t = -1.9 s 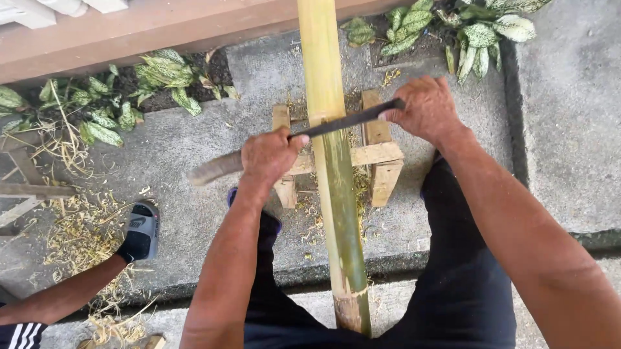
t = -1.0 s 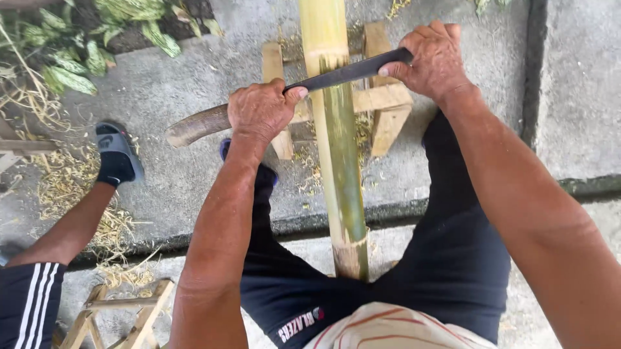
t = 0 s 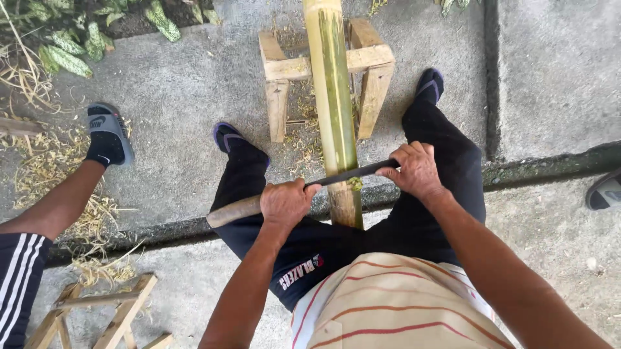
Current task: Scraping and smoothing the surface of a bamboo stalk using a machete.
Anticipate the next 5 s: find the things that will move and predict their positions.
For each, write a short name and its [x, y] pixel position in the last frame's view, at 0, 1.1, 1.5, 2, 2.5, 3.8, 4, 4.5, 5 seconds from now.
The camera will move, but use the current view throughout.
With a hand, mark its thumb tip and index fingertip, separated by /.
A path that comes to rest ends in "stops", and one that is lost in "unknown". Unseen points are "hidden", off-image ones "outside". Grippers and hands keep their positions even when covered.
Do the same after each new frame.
machete with wooden handle: [313, 184] [292, 33] [293, 65] [308, 163] [297, 83] [300, 115] [306, 169] [303, 186] [299, 148]
left hand: [320, 187]/[301, 194] [302, 28]/[278, 41] [301, 61]/[278, 74] [313, 160]/[294, 170] [303, 82]/[280, 98] [307, 112]/[283, 128] [312, 165]/[294, 177] [307, 180]/[288, 189] [303, 152]/[283, 162]
right hand: [376, 176]/[394, 163] [354, 29]/[363, 15] [354, 57]/[375, 44] [365, 151]/[380, 138] [359, 79]/[372, 71] [359, 107]/[376, 93] [367, 158]/[381, 144] [363, 172]/[379, 158] [362, 145]/[375, 129]

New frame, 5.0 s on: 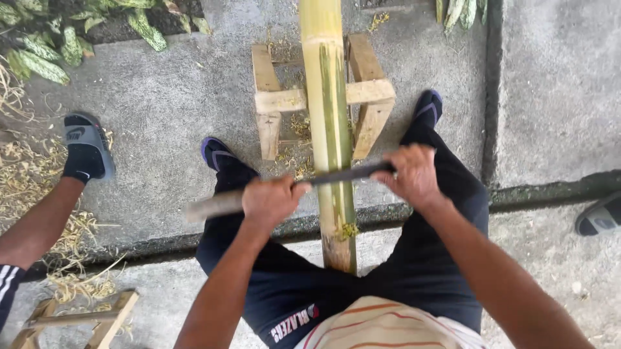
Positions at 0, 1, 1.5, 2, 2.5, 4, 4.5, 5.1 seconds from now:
machete with wooden handle: [305, 181] [295, 54] [298, 62] [291, 99] [299, 207] [308, 204] [296, 159] [306, 228]
left hand: [309, 188]/[287, 195] [306, 58]/[282, 72] [305, 62]/[284, 75] [300, 104]/[278, 111] [305, 211]/[284, 217] [314, 212]/[293, 218] [299, 167]/[275, 176] [310, 226]/[288, 231]
right hand: [372, 182]/[386, 162] [369, 57]/[386, 46] [369, 65]/[388, 59] [366, 98]/[385, 85] [364, 200]/[382, 184] [373, 203]/[389, 187] [362, 154]/[377, 137] [368, 214]/[384, 200]

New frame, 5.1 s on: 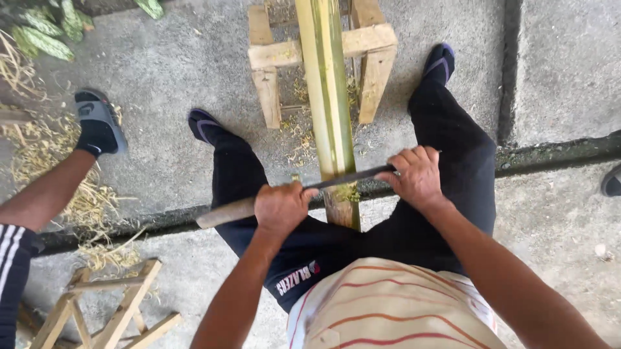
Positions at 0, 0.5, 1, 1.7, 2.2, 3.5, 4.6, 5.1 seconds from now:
machete with wooden handle: [310, 187] [306, 166] [303, 153] [310, 159] [311, 192] [298, 162] [286, 29] [288, 60]
left hand: [315, 184]/[293, 191] [312, 168]/[292, 176] [312, 165]/[292, 175] [319, 168]/[300, 177] [313, 177]/[297, 186] [303, 174]/[282, 178] [295, 16]/[273, 29] [294, 62]/[272, 74]
right hand: [373, 171]/[390, 157] [372, 161]/[388, 144] [370, 145]/[386, 130] [378, 152]/[391, 137] [376, 163]/[390, 148] [370, 160]/[384, 148] [370, 11]/outside [365, 50]/[386, 33]

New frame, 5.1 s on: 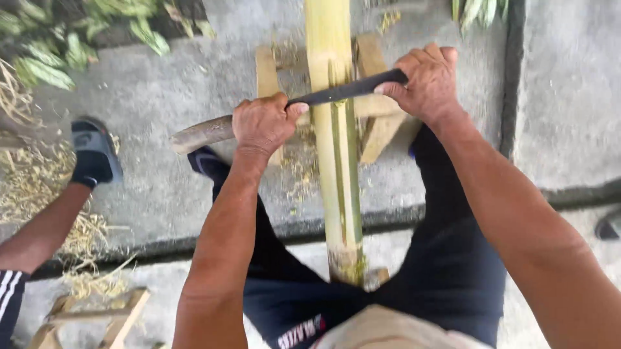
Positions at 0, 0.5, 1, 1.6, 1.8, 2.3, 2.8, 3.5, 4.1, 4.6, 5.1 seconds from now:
machete with wooden handle: [300, 102] [304, 224] [297, 108] [294, 125] [302, 187] [301, 132] [302, 158] [293, 75] [292, 94] [306, 210] [307, 222]
left hand: [308, 106]/[283, 114] [313, 229]/[292, 234] [304, 114]/[277, 128] [305, 129]/[277, 140] [310, 191]/[286, 200] [308, 132]/[283, 145] [308, 160]/[283, 172] [302, 78]/[276, 94] [300, 100]/[274, 113] [311, 219]/[291, 225] [310, 212]/[289, 219]
right hand: [378, 96]/[399, 80] [372, 218]/[391, 202] [369, 103]/[388, 95] [371, 119]/[395, 108] [370, 182]/[392, 165] [375, 123]/[395, 112] [374, 145]/[399, 137] [372, 66]/[397, 49] [373, 82]/[390, 63] [374, 205]/[391, 190] [372, 211]/[391, 198]

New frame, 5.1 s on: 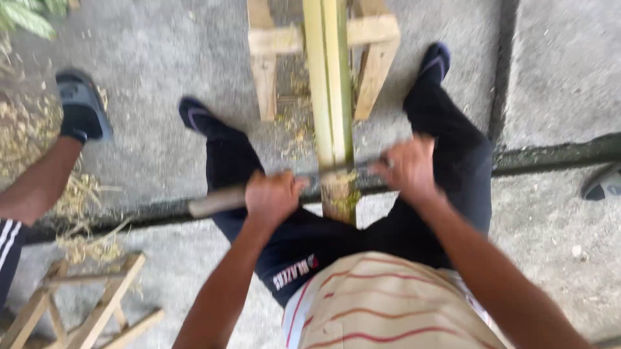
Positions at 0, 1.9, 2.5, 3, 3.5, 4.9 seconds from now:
machete with wooden handle: [304, 177] outside [279, 142] [284, 101] [268, 27] [261, 17]
left hand: [306, 166]/[286, 174] outside/[267, 12] [284, 145]/[265, 155] [286, 104]/[267, 117] [276, 31]/[255, 46] [268, 21]/[248, 34]

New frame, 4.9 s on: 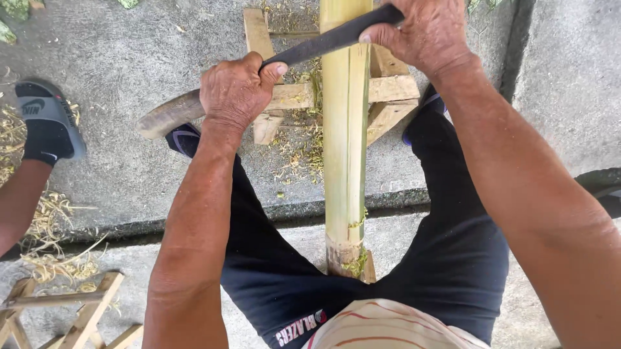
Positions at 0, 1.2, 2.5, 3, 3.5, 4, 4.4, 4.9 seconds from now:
machete with wooden handle: [278, 59] [282, 47] [296, 61] [307, 205] [304, 108] [305, 216] [304, 99] [306, 214]
left hand: [287, 66]/[260, 74] [292, 58]/[262, 75] [311, 69]/[275, 80] [318, 206]/[288, 213] [316, 115]/[285, 125] [312, 221]/[287, 226] [309, 104]/[284, 117] [313, 219]/[288, 224]

